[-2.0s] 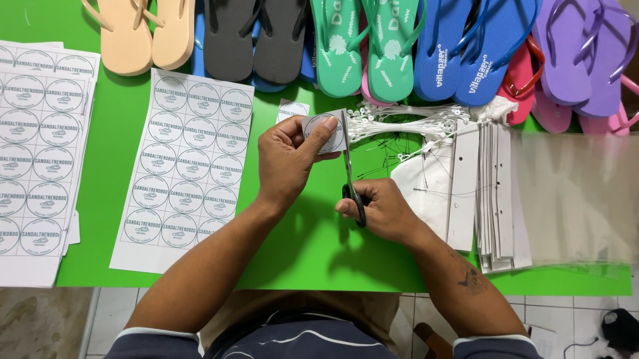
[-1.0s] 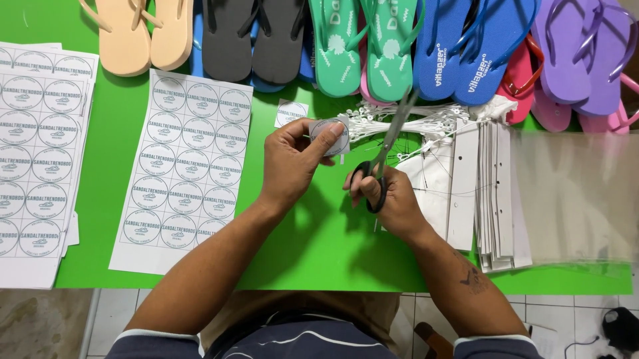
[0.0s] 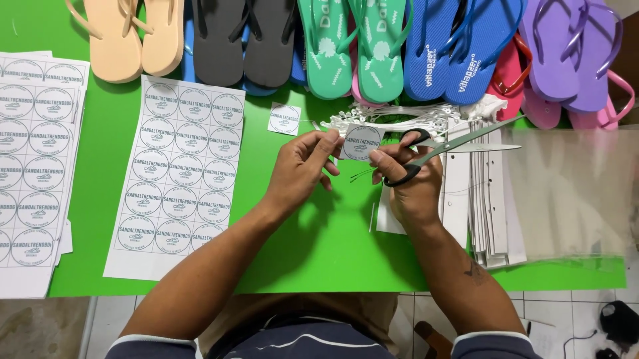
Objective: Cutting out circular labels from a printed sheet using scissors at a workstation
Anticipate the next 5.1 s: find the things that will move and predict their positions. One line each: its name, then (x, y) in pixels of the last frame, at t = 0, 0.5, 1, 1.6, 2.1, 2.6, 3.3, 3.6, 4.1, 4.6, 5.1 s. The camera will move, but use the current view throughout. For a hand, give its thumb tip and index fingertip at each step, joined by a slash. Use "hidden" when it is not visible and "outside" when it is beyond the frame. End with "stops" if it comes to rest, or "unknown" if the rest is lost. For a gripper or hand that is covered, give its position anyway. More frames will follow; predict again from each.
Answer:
black-handled scissors: (434, 152) (440, 148) (439, 150) (439, 151) (453, 157) (429, 156) (423, 156) (420, 158) (451, 151) (369, 159) (383, 142)
small square paper label: (361, 143) (357, 137) (353, 134) (355, 136) (379, 128) (331, 125) (288, 115) (288, 119) (288, 120) (277, 123) (277, 123)
left hand: (336, 132)/(345, 145) (343, 142)/(340, 144) (341, 138)/(337, 141) (342, 141)/(338, 143) (297, 112)/(297, 102) (323, 127)/(318, 129) (277, 107)/(270, 121) (283, 113)/(268, 113) (290, 114)/(274, 106) (371, 195)/(369, 149) (329, 134)/(324, 131)
right hand: (376, 150)/(402, 141) (382, 144)/(404, 139) (382, 145)/(403, 139) (383, 147)/(404, 140) (393, 146)/(418, 139) (371, 153)/(395, 144) (367, 156)/(388, 146) (366, 158)/(386, 147) (399, 137)/(413, 129) (341, 177)/(348, 176) (354, 163)/(358, 159)

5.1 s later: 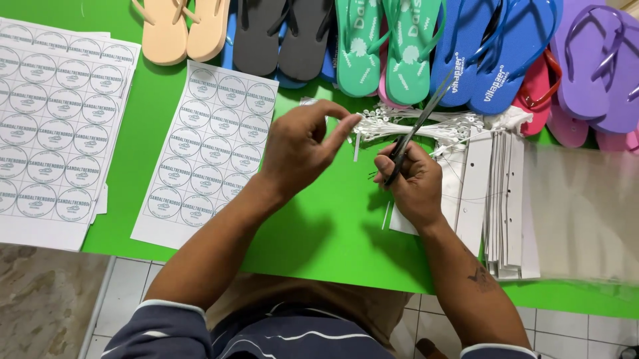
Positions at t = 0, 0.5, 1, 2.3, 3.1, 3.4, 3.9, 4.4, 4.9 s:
black-handled scissors: (406, 141) (412, 136) (425, 138) (462, 147) (439, 116) (426, 120) (404, 149) (401, 152) (375, 165)
narrow printed sheet of circular labels: (208, 157) (214, 160) (221, 163) (336, 130) (336, 90) (328, 99) (274, 73) (250, 76) (257, 80)
left hand: (355, 126)/(351, 123) (196, 74)/(167, 69) (214, 86)/(209, 85) (327, 164)/(333, 167) (363, 129)/(356, 140) (367, 137)/(363, 147) (306, 97)/(320, 97) (326, 103)/(333, 123) (276, 90)/(293, 106)
right hand: (376, 158)/(380, 155) (380, 157)/(384, 154) (388, 156)/(391, 155) (415, 148)/(442, 138) (410, 131)/(438, 120) (395, 136)/(422, 119) (400, 173)/(363, 175) (390, 181)/(358, 182) (372, 180)/(362, 208)

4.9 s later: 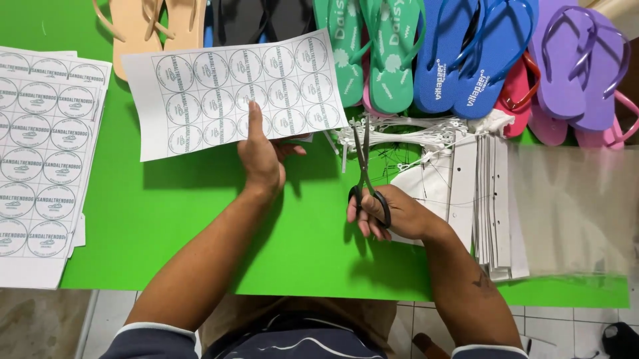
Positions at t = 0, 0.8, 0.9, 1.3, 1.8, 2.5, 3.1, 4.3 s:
black-handled scissors: (363, 177) (354, 194) (353, 195) (348, 194) (348, 192) (348, 191) stops
narrow printed sheet of circular labels: (238, 96) (228, 104) (232, 108) (253, 117) (255, 118) (259, 118) (255, 119) (248, 120)
left hand: (258, 106)/(276, 119) (311, 132)/(288, 109) (315, 137)/(295, 116) (323, 151)/(303, 130) (325, 148)/(308, 130) (325, 149)/(307, 128) (323, 149)/(300, 124) (319, 156)/(304, 139)
right hand: (361, 194)/(353, 221) (354, 226)/(339, 230) (350, 227)/(336, 228) (338, 219)/(334, 228) (337, 216)/(335, 229) (336, 216)/(338, 230) stops

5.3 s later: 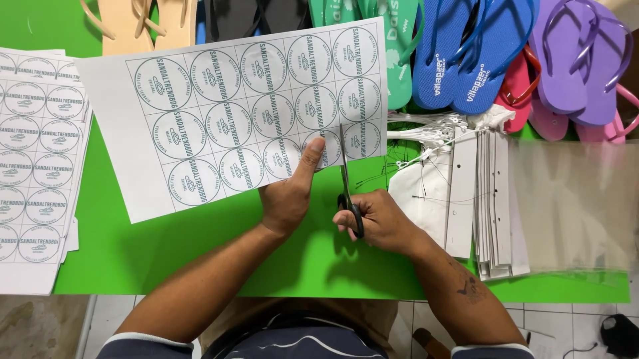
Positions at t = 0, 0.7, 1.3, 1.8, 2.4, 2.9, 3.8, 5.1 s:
black-handled scissors: (345, 183) (348, 183) (349, 183) (354, 183) (353, 183) (356, 182) (357, 182) (360, 179)
narrow printed sheet of circular labels: (247, 121) (253, 127) (251, 128) (258, 133) (254, 133) (261, 136) (262, 137) (265, 140)
left hand: (320, 156)/(303, 136) (326, 162)/(309, 143) (325, 163)/(310, 144) (333, 157)/(318, 136) (332, 157)/(317, 136) (333, 160)/(322, 140) (337, 162)/(324, 143) (336, 169)/(320, 146)

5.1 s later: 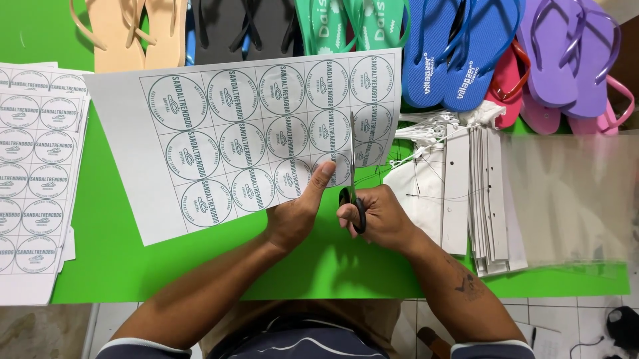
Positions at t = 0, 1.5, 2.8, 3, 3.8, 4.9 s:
black-handled scissors: (352, 179) (363, 178) (367, 177) (367, 177) (372, 171) (373, 167)
narrow printed sheet of circular labels: (256, 144) (265, 153) (263, 154) (263, 155) (267, 155) (270, 157)
left hand: (327, 170)/(310, 148) (341, 176)/(324, 153) (342, 181)/(322, 156) (344, 182)/(322, 159) (346, 185)/(326, 161) (351, 185)/(334, 161)
right hand: (335, 206)/(342, 225) (343, 200)/(349, 221) (346, 198)/(352, 221) (346, 198)/(352, 220) (352, 195)/(356, 217) (354, 187)/(361, 213)

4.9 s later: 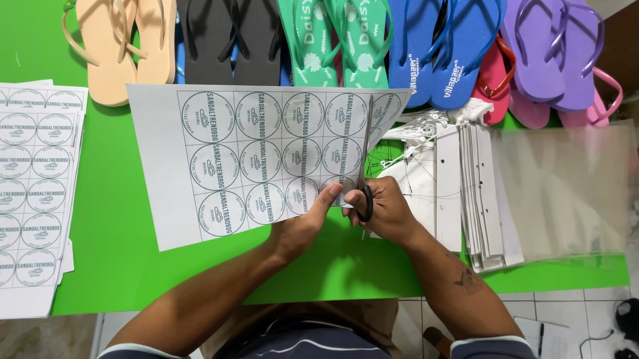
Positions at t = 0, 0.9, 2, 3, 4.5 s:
black-handled scissors: (362, 168) (385, 153) (406, 140) (395, 136) (406, 137)
narrow printed sheet of circular labels: (258, 163) (231, 148) (162, 133) (167, 140) (167, 140)
paper strip of three labels: hidden (348, 148) (348, 148) (345, 152) (326, 131)
left hand: (341, 187)/(323, 164) (319, 160)/(299, 149) (210, 138)/(244, 140) (341, 170)/(331, 155) (329, 165)/(324, 155)
right hand: (344, 188)/(353, 214) (371, 157)/(356, 188) (366, 143)/(390, 139) (365, 155)/(388, 145) (373, 151)/(397, 140)

